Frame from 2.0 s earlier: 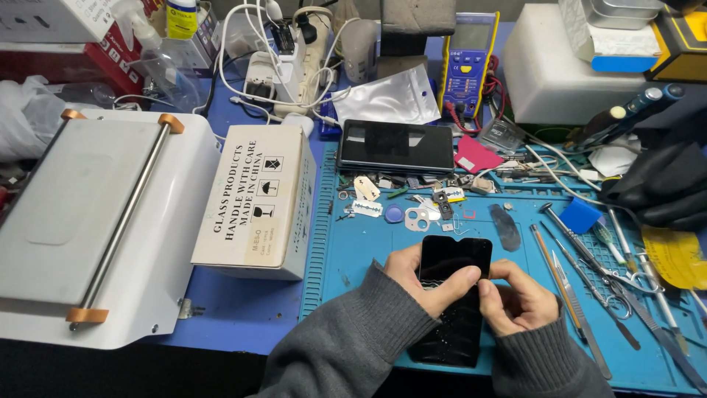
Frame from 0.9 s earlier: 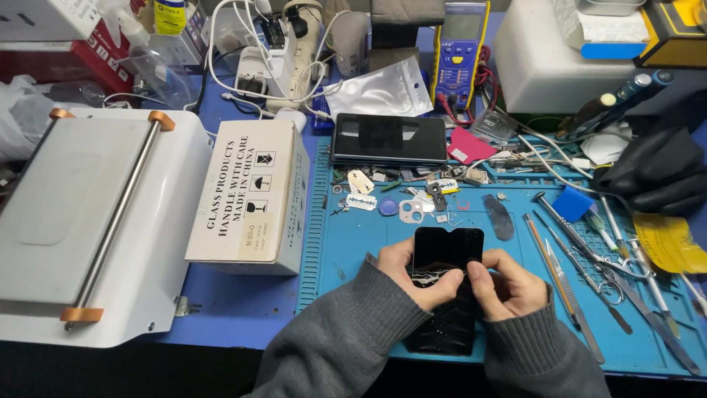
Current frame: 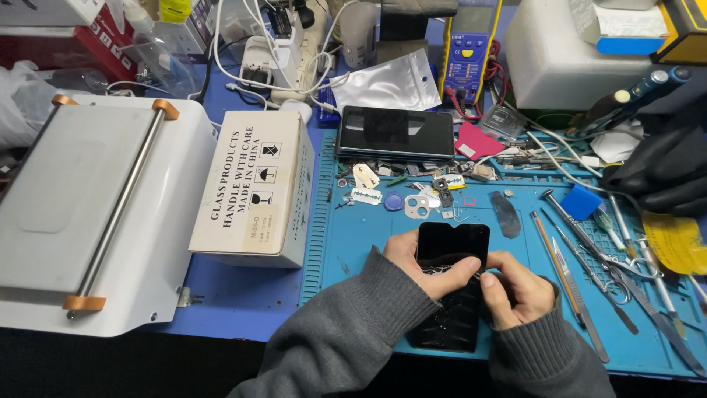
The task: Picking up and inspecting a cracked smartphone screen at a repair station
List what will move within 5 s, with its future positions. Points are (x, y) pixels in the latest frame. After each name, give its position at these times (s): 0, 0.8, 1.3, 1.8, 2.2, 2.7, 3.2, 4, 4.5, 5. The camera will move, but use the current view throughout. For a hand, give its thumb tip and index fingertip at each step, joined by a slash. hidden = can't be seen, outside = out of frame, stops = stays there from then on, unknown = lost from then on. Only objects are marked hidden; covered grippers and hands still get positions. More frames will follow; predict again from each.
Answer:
left hand: (474, 262)/(460, 251) (478, 267)/(457, 260) (477, 258)/(458, 251) (471, 268)/(464, 254) (466, 271)/(463, 253) (466, 266)/(459, 251) (467, 258)/(460, 257) (480, 263)/(461, 261) (477, 266)/(457, 262) (477, 277)/(458, 265)
right hand: (487, 273)/(475, 263) (488, 263)/(476, 280) (485, 267)/(479, 272) (482, 267)/(481, 274) (483, 266)/(480, 272) (477, 274)/(474, 267) (483, 273)/(479, 273) (488, 274)/(481, 272) (490, 275)/(483, 279) (489, 271)/(480, 286)

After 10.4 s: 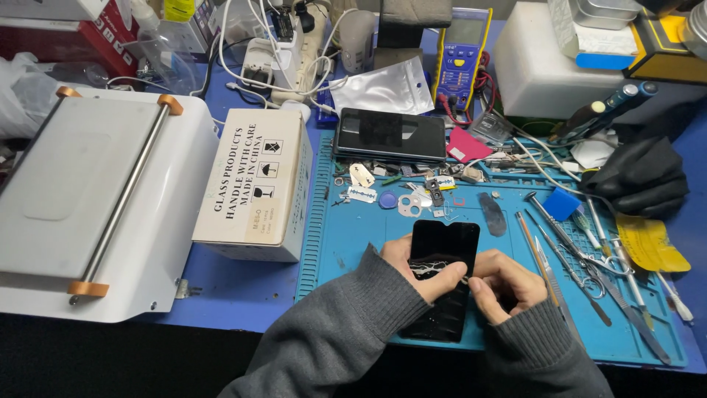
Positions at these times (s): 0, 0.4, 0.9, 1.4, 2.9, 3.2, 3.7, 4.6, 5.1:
left hand: (462, 266)/(447, 257) (461, 270)/(445, 258) (461, 268)/(445, 257) (449, 257)/(439, 246) (454, 251)/(443, 249) (452, 266)/(443, 256) (449, 253)/(439, 258) (440, 254)/(442, 257) (445, 258)/(445, 242)
right hand: (470, 275)/(466, 285) (476, 263)/(466, 278) (468, 261)/(465, 281) (465, 272)/(459, 283) (451, 262)/(454, 268) (471, 266)/(457, 239) (449, 256)/(441, 255) (446, 261)/(457, 247) (449, 262)/(461, 258)

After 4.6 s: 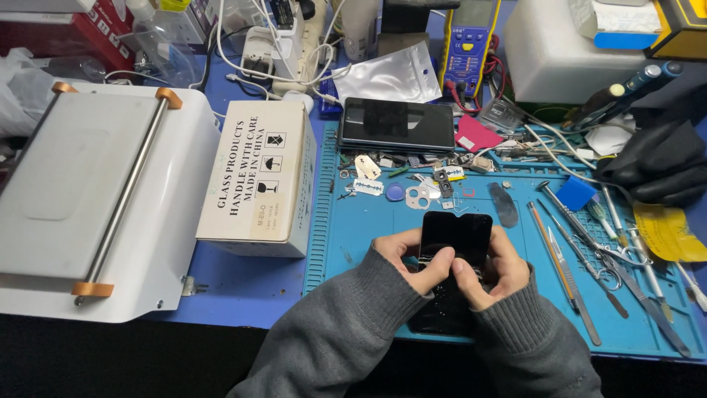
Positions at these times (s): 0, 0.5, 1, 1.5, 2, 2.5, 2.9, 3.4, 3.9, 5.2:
left hand: (447, 248)/(449, 251) (452, 252)/(452, 235) (436, 272)/(446, 230) (450, 262)/(447, 241) (454, 260)/(451, 239) (457, 266)/(459, 242) (460, 252)/(452, 241) (447, 261)/(454, 241) (445, 260)/(436, 256) (452, 270)/(445, 240)
right hand: (453, 254)/(464, 240) (456, 255)/(468, 251) (456, 251)/(464, 256) (454, 255)/(463, 255) (455, 256)/(464, 250) (458, 250)/(460, 239) (453, 252)/(459, 246) (452, 250)/(458, 235) stops

